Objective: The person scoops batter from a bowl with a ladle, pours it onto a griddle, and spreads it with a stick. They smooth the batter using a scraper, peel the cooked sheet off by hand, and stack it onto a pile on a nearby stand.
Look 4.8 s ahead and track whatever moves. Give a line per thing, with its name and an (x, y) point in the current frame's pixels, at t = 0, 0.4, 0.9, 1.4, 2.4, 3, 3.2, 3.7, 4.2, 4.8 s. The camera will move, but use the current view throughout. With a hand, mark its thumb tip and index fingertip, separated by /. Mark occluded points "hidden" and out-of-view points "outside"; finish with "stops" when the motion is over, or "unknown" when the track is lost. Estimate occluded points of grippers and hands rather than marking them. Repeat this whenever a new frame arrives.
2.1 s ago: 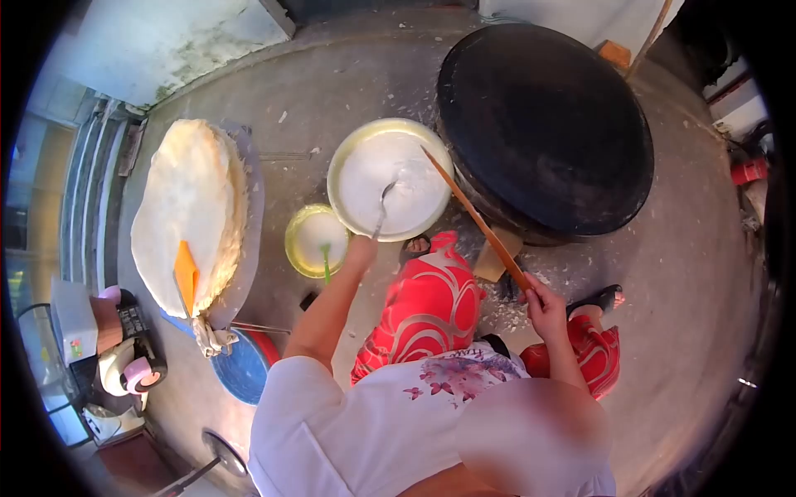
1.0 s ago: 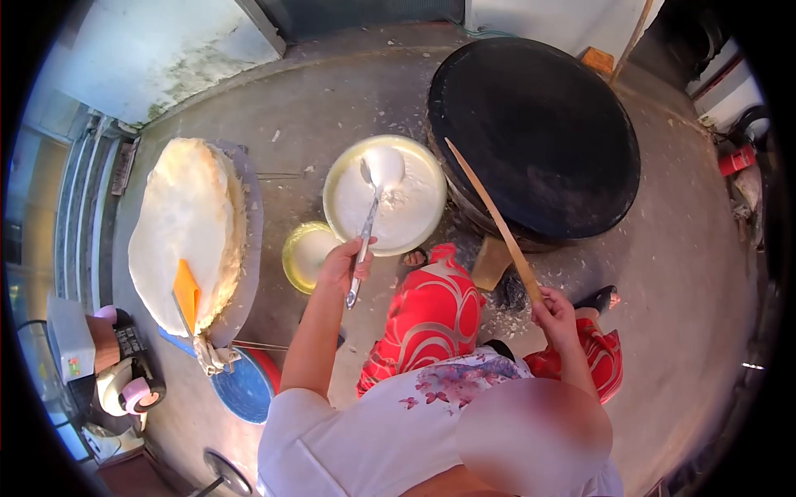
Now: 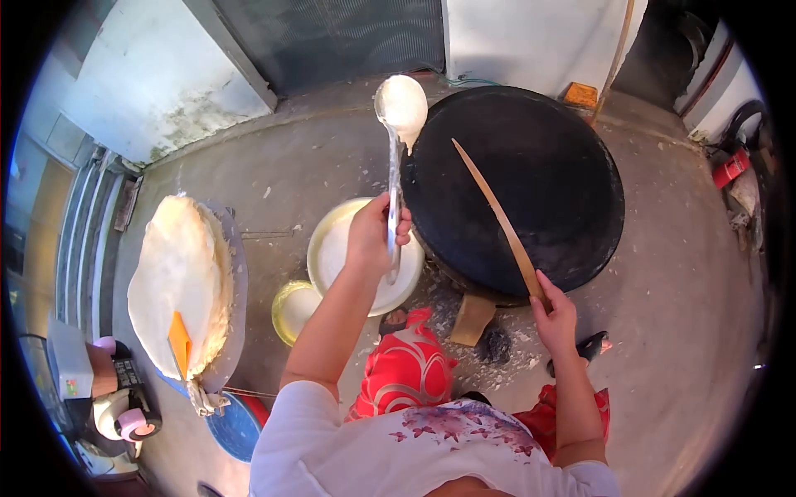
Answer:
metal ladle: (394, 171) (425, 196) (421, 193) (418, 139) (355, 274) (363, 284) stops
long flat wooden spreading stick: (502, 221) (475, 206) (481, 205) (473, 216) (477, 167) (493, 149) (487, 157) (508, 147) (526, 151) (520, 156)
left hand: (385, 196)/(400, 198) (426, 211)/(432, 212) (427, 222)/(431, 215) (412, 157)/(425, 155) (348, 295)/(360, 284) (356, 305)/(366, 295) stops
right hand: (537, 300)/(542, 273) (520, 269)/(516, 242) (518, 263)/(516, 238) (528, 268)/(515, 244) (509, 219)/(502, 195) (514, 199)/(514, 175) (505, 197)/(503, 172) (521, 193)/(524, 169) (537, 205)/(538, 181) (535, 208)/(539, 180)

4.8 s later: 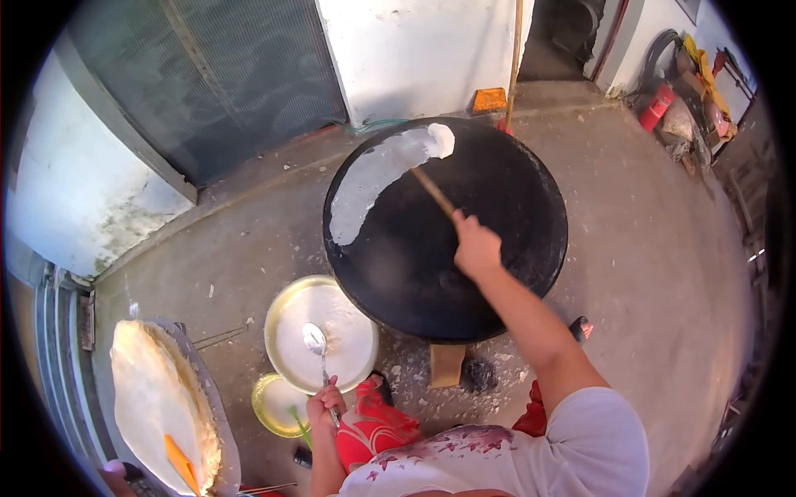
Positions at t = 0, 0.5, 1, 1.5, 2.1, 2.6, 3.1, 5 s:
metal ladle: (323, 367) (322, 369) (318, 369) (303, 373) (307, 373) (309, 377) (307, 378) (298, 386)
long flat wooden spreading stick: (438, 196) (480, 174) (464, 179) (525, 193) (512, 187) (538, 194) (466, 212) (420, 321)
left hand: (325, 386)/(332, 377) (323, 387)/(330, 379) (319, 388)/(326, 379) (304, 389)/(311, 379) (309, 400)/(320, 384) (312, 399)/(322, 387) (311, 401)/(322, 390) (298, 408)/(313, 399)
right hand: (468, 244)/(465, 214) (487, 224)/(495, 198) (482, 231)/(489, 205) (543, 239)/(541, 224) (536, 209)/(528, 202) (544, 232)/(542, 223) (502, 237)/(496, 228) (471, 365)/(468, 348)

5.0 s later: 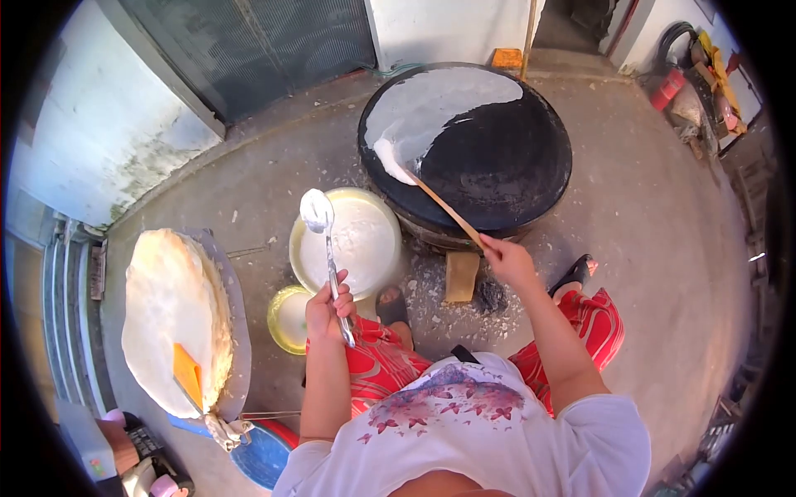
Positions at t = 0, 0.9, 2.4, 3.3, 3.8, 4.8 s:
metal ladle: (330, 258) (315, 267) (335, 262) (351, 252) (361, 245) (381, 226)
long flat wooden spreading stick: (444, 206) (383, 198) (491, 219) (551, 196) (562, 166) (558, 141)
left hand: (326, 282)/(343, 273) (311, 288)/(328, 280) (329, 280)/(345, 274) (345, 271)/(360, 263) (356, 264)/(369, 255) (375, 244)/(387, 237)
right hand: (489, 250)/(486, 237) (391, 252)/(401, 214) (498, 272)/(502, 239) (566, 244)/(563, 224) (578, 210)/(574, 190) (587, 169)/(578, 152)

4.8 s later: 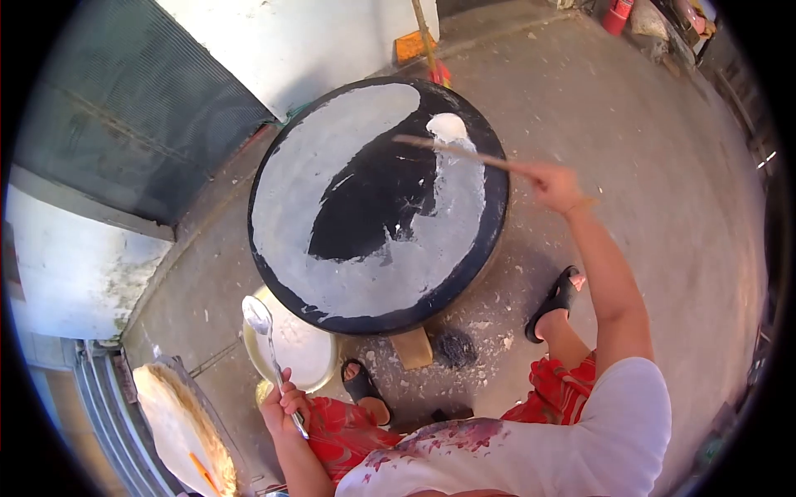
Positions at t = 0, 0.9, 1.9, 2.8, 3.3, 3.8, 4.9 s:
metal ladle: (275, 360) (274, 356) (267, 381) stops
long flat wooden spreading stick: (479, 158) (463, 135) (377, 201) (383, 265) (373, 250) (389, 255) (470, 184)
left hand: (275, 381)/(285, 370) (277, 381)/(287, 368) (270, 399)/(280, 390) stops
right hand: (533, 184)/(512, 163) (497, 156)/(488, 146) (420, 219)/(414, 208) (428, 271)/(412, 259) (409, 297)/(396, 274) (435, 282)/(426, 257) (494, 209)/(489, 196)

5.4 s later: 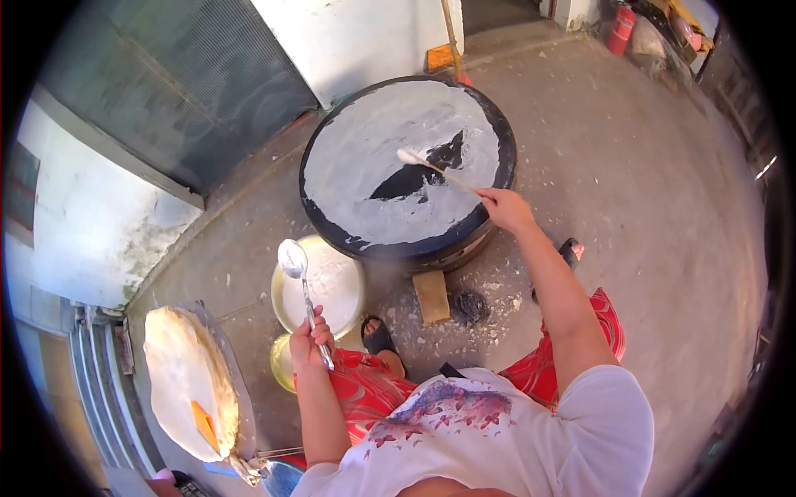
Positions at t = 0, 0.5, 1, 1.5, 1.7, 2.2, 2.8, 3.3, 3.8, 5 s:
metal ladle: (306, 298) (304, 301) (303, 302) (300, 303) (302, 302) (303, 301) (305, 301) (306, 302) (308, 300) (354, 293)
long flat wooden spreading stick: (456, 181) (446, 181) (432, 224) (422, 227) (465, 188) (489, 183) (507, 190) (448, 222) (471, 236) (447, 254)
left hand: (306, 316)/(317, 307) (305, 320)/(317, 311) (301, 319)/(314, 312) (299, 319)/(311, 311) (301, 320)/(313, 311) (302, 319)/(314, 311) (305, 317)/(316, 310) (304, 320)/(317, 313) (304, 324)/(319, 318) (347, 320)/(360, 317)
right hand: (488, 200)/(484, 193) (473, 209)/(469, 201) (459, 251)/(444, 229) (462, 260)/(448, 240) (491, 231)/(486, 209) (507, 225)/(505, 208) (521, 212)/(518, 202) (482, 245)/(476, 233) (494, 261)/(486, 245) (480, 283)/(475, 271)

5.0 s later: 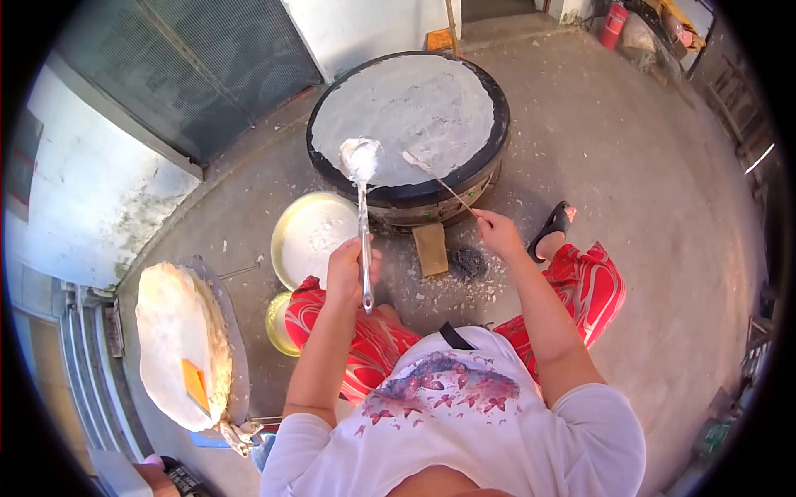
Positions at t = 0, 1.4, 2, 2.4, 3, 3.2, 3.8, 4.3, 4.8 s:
metal ladle: (363, 221) (278, 242) (323, 272) stops
long flat wooden spreading stick: (450, 191) (415, 219) (454, 179) (441, 151) (433, 136) (421, 155) (428, 113) (451, 136) (333, 202)
left hand: (358, 240)/(370, 238) (268, 262)/(286, 255) (316, 305)/(323, 306) (296, 319)/(290, 307) (320, 315)/(299, 298) (319, 314)/(299, 296) (319, 311)/(299, 295) (318, 312)/(299, 295) (292, 322)/(283, 316)
right hand: (481, 219)/(476, 209) (448, 250)/(442, 231) (468, 214)/(470, 190) (452, 169)/(451, 156) (455, 159)/(451, 151) (441, 171)/(432, 167) (440, 133)/(437, 129) (460, 151)/(458, 143) (398, 234)/(383, 214)

